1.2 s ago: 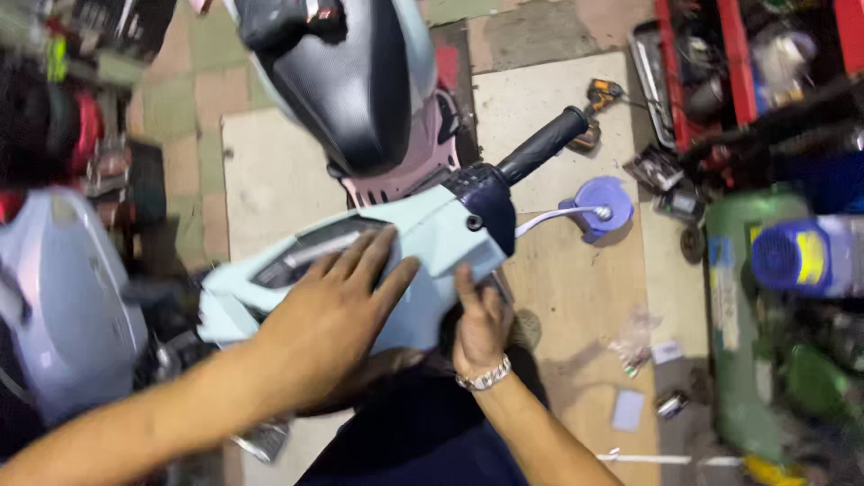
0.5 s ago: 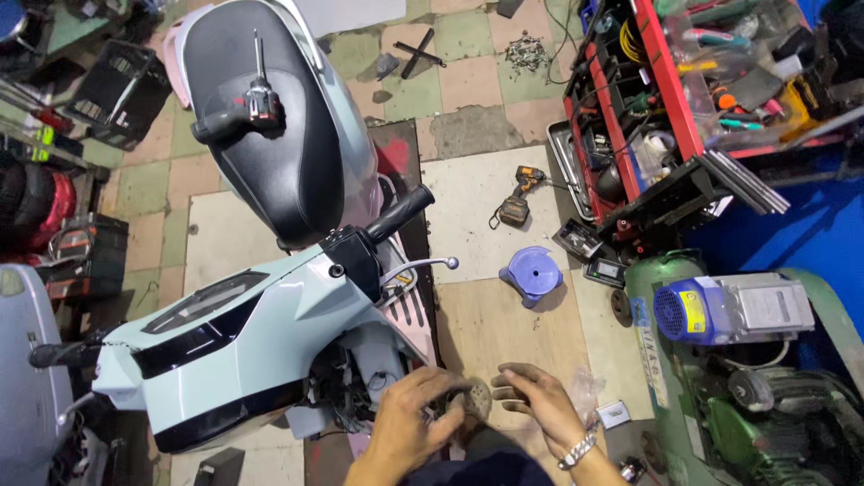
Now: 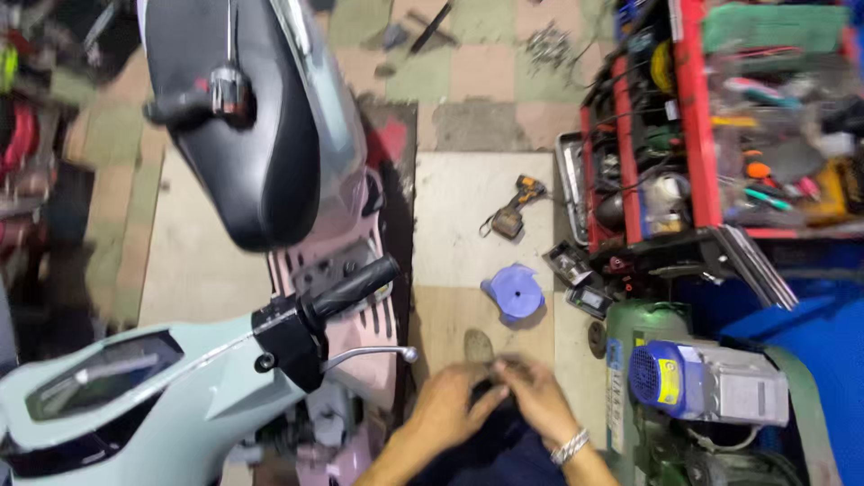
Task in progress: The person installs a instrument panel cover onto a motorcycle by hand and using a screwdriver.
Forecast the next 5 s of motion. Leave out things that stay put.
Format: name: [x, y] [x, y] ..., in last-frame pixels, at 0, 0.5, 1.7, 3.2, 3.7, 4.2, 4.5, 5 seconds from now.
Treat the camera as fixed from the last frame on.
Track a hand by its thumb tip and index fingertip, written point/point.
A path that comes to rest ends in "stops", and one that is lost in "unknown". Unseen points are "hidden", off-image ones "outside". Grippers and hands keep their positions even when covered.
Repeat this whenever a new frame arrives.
yellow-handled screwdriver: hidden [336, 210] hidden outside outside [36, 308] [12, 314] [65, 294]
left hand: [508, 395]/[500, 381] [524, 343]/[511, 325] [345, 262]/[341, 266] outside [89, 252]/[32, 270] [64, 297]/[19, 311] [43, 312]/[15, 316] [31, 320]/outside
right hand: [498, 368]/[493, 361] [407, 279]/[398, 260] [311, 283]/[304, 274] outside outside outside outside outside

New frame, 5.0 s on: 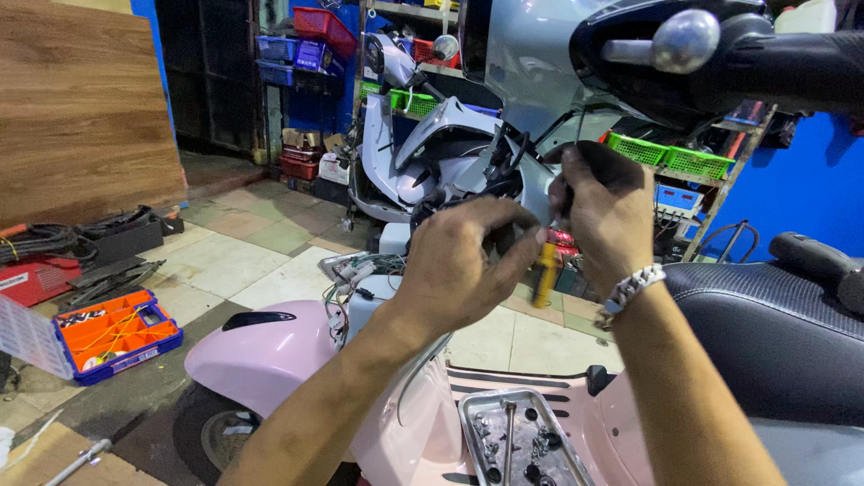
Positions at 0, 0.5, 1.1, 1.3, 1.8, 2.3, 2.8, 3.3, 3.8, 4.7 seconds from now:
mint handlebar assembly with instrument panel cover: [556, 57] [573, 77] [568, 85] [569, 90] [591, 95] [572, 93] [598, 157] [600, 198] [594, 221] [596, 189]
yellow-handled screwdriver: [549, 254] [582, 271] [638, 266] [605, 202] hidden hidden hidden [729, 363] hidden hidden
left hand: [540, 232]/[529, 213] [567, 127]/[553, 10] [553, 139]/[529, 10] [538, 130]/[551, 26] [563, 124]/[580, 27] [455, 5]/[471, 14] [514, 83]/[507, 46] [636, 288]/[580, 301] [594, 308]/[592, 336] [546, 123]/[519, 141]
right hand: [567, 150]/[550, 166] [554, 167]/[549, 182] [571, 172]/[564, 169] [599, 208]/[603, 210] [568, 157]/[608, 131] [572, 177]/[595, 153] [627, 226]/[616, 228] [680, 309]/[633, 337] [700, 330]/[642, 341] [611, 224]/[591, 214]

